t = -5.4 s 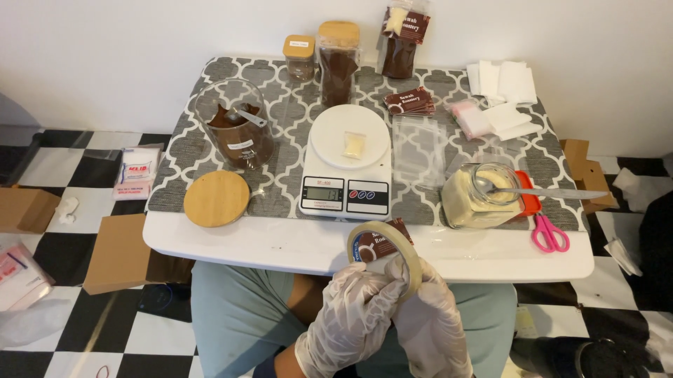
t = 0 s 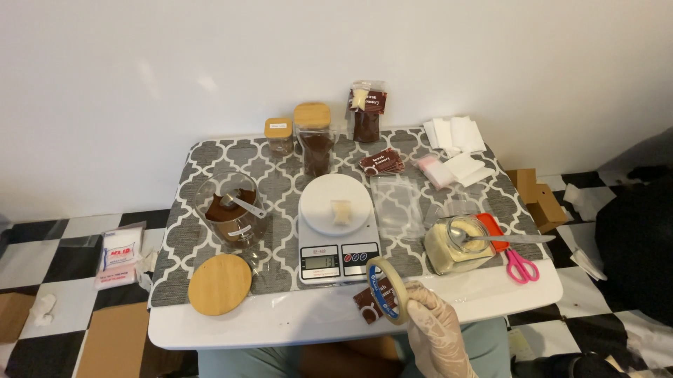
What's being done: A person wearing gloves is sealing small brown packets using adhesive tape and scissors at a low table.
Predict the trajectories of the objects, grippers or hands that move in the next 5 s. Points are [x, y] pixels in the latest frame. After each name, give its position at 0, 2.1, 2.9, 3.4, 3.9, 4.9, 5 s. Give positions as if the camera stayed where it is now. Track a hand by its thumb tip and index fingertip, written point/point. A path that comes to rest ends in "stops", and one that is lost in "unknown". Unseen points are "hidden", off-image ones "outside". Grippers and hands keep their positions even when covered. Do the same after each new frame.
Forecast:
roll of clear adhesive tape: [387, 290] [387, 294] [377, 348] [376, 343] [376, 343] [374, 352] [374, 350]
right hand: [411, 309]/[401, 301] [419, 305]/[404, 293] [401, 353]/[389, 341] [391, 356]/[390, 339] [408, 334]/[402, 317] [391, 356]/[391, 351] [391, 355]/[393, 351]

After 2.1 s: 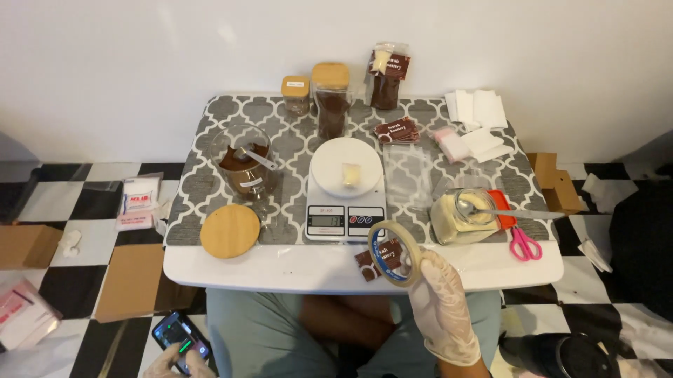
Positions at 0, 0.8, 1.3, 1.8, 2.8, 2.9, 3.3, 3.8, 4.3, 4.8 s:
roll of clear adhesive tape: [394, 253] [381, 297] [379, 292] [380, 292] [377, 298] [377, 297] [378, 295] [378, 293] [378, 301] [377, 286]
left hand: [187, 361]/[187, 345] [373, 294]/[381, 280] [374, 296]/[381, 279] [370, 296]/[374, 281] [372, 304]/[384, 294] [374, 302]/[384, 294] [374, 301]/[384, 294] [365, 295]/[376, 286] [374, 292]/[380, 283] [361, 286]/[370, 278]
right hand: [425, 265]/[412, 253] [403, 305]/[392, 294] [392, 308]/[394, 292] [412, 290]/[407, 274] [393, 304]/[394, 301] [393, 304]/[396, 301] [391, 302]/[394, 297] [411, 298]/[394, 280] [391, 319]/[386, 289] [391, 321]/[408, 272]

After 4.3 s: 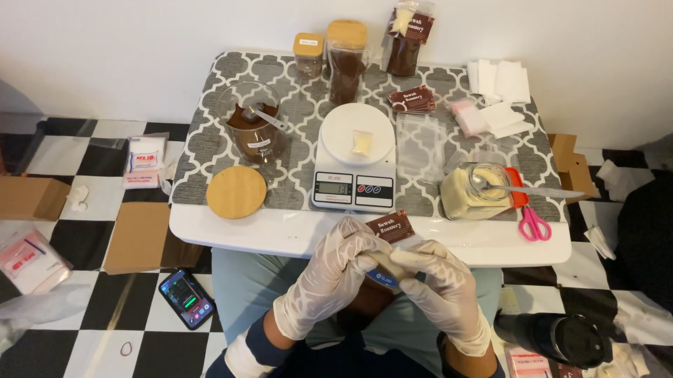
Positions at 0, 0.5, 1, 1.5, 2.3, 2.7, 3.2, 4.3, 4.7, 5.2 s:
roll of clear adhesive tape: [386, 269] [386, 254] [384, 254] [382, 258] [378, 233] [373, 233] [370, 239] [378, 247] [379, 241] [369, 235]
left hand: [384, 259]/[390, 250] [370, 253]/[379, 245] [368, 261]/[362, 249] [383, 273]/[397, 266] [380, 278]/[380, 259] [391, 275]/[393, 255] [395, 278]/[398, 256] [395, 274]/[393, 254] [399, 268]/[396, 249] [391, 272]/[393, 238]
right hand: [398, 287]/[394, 258] [397, 289]/[419, 242] [402, 270]/[406, 251] [402, 270]/[408, 249] [418, 256]/[422, 248] [404, 265]/[408, 252] [408, 263]/[415, 260] [414, 269]/[416, 263] [414, 267]/[412, 255] [461, 260]/[455, 201]

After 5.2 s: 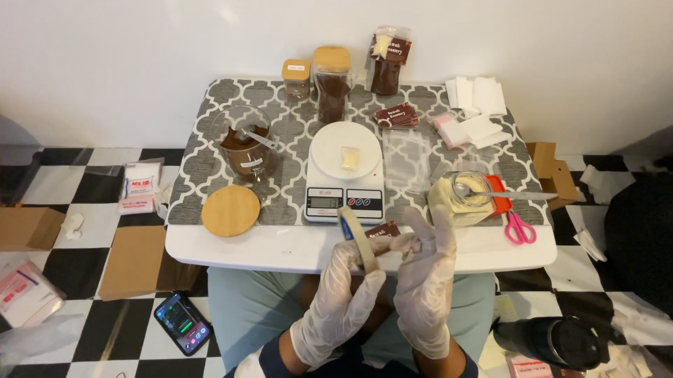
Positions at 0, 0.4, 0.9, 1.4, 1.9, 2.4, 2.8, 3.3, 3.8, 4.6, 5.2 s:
roll of clear adhesive tape: [359, 243] [362, 255] [363, 256] [365, 247] [359, 250] [361, 254] [362, 254] [364, 252] [362, 252] [366, 255] [389, 283]
left hand: [380, 276]/[381, 244] [393, 294]/[384, 263] [390, 292]/[386, 277] [383, 288]/[385, 252] [381, 285]/[386, 261] [379, 287]/[393, 256] [377, 288]/[391, 255] [383, 289]/[387, 263] [378, 289]/[390, 261] [385, 294]/[393, 263] [383, 326]/[390, 317]
right hand: [444, 261]/[437, 207] [417, 262]/[431, 200] [403, 244]/[402, 197] [407, 260]/[403, 251] [397, 278]/[397, 262] [401, 280]/[404, 265] [402, 269]/[410, 269] [411, 279]/[413, 268] [400, 272]/[407, 264] [402, 270]/[411, 268] [424, 278]/[425, 271]

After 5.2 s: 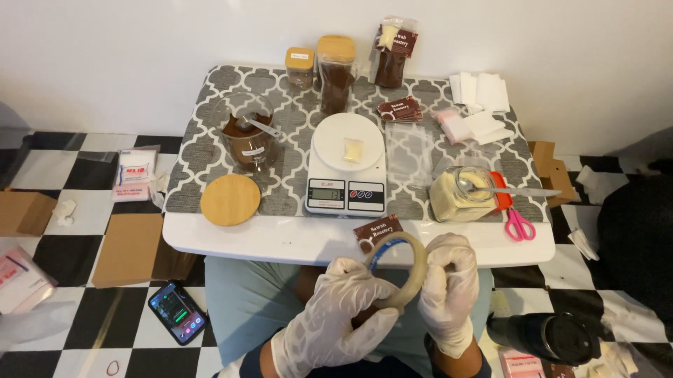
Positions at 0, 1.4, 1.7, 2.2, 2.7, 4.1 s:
roll of clear adhesive tape: [395, 270] [376, 307] [379, 307] [379, 307] [380, 310] [373, 312]
pink-handled scissors: [516, 220] [516, 220] [516, 220] [516, 220] [525, 217] [416, 286]
left hand: [391, 312]/[397, 304] [380, 303]/[374, 277] [384, 303]/[388, 286] [387, 301]/[389, 287] [383, 292]/[391, 287] [378, 286]/[386, 291]
right hand: [430, 266]/[431, 260] [389, 258]/[392, 256] [389, 252]/[403, 235] [526, 236]/[521, 233] [527, 228]/[536, 218] [427, 295]/[410, 278]

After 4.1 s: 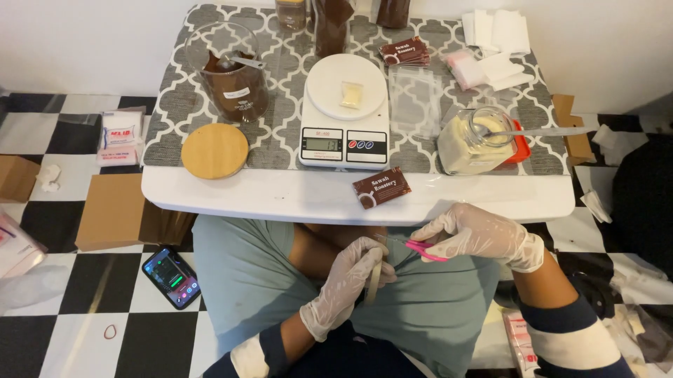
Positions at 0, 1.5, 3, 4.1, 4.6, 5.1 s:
roll of clear adhesive tape: [372, 277] [340, 286] [348, 291] [352, 280] stops
pink-handled scissors: [419, 249] [441, 190] [435, 185] [435, 185] [442, 187] [418, 241]
left hand: [377, 250]/[386, 256] [348, 267]/[359, 268] [354, 282]/[347, 247] [355, 258]/[364, 259] stops
right hand: [431, 259]/[412, 242] [457, 201]/[458, 193] [374, 237]/[383, 231] [442, 204]/[441, 199] [455, 206]/[461, 190] [436, 260]/[417, 240]

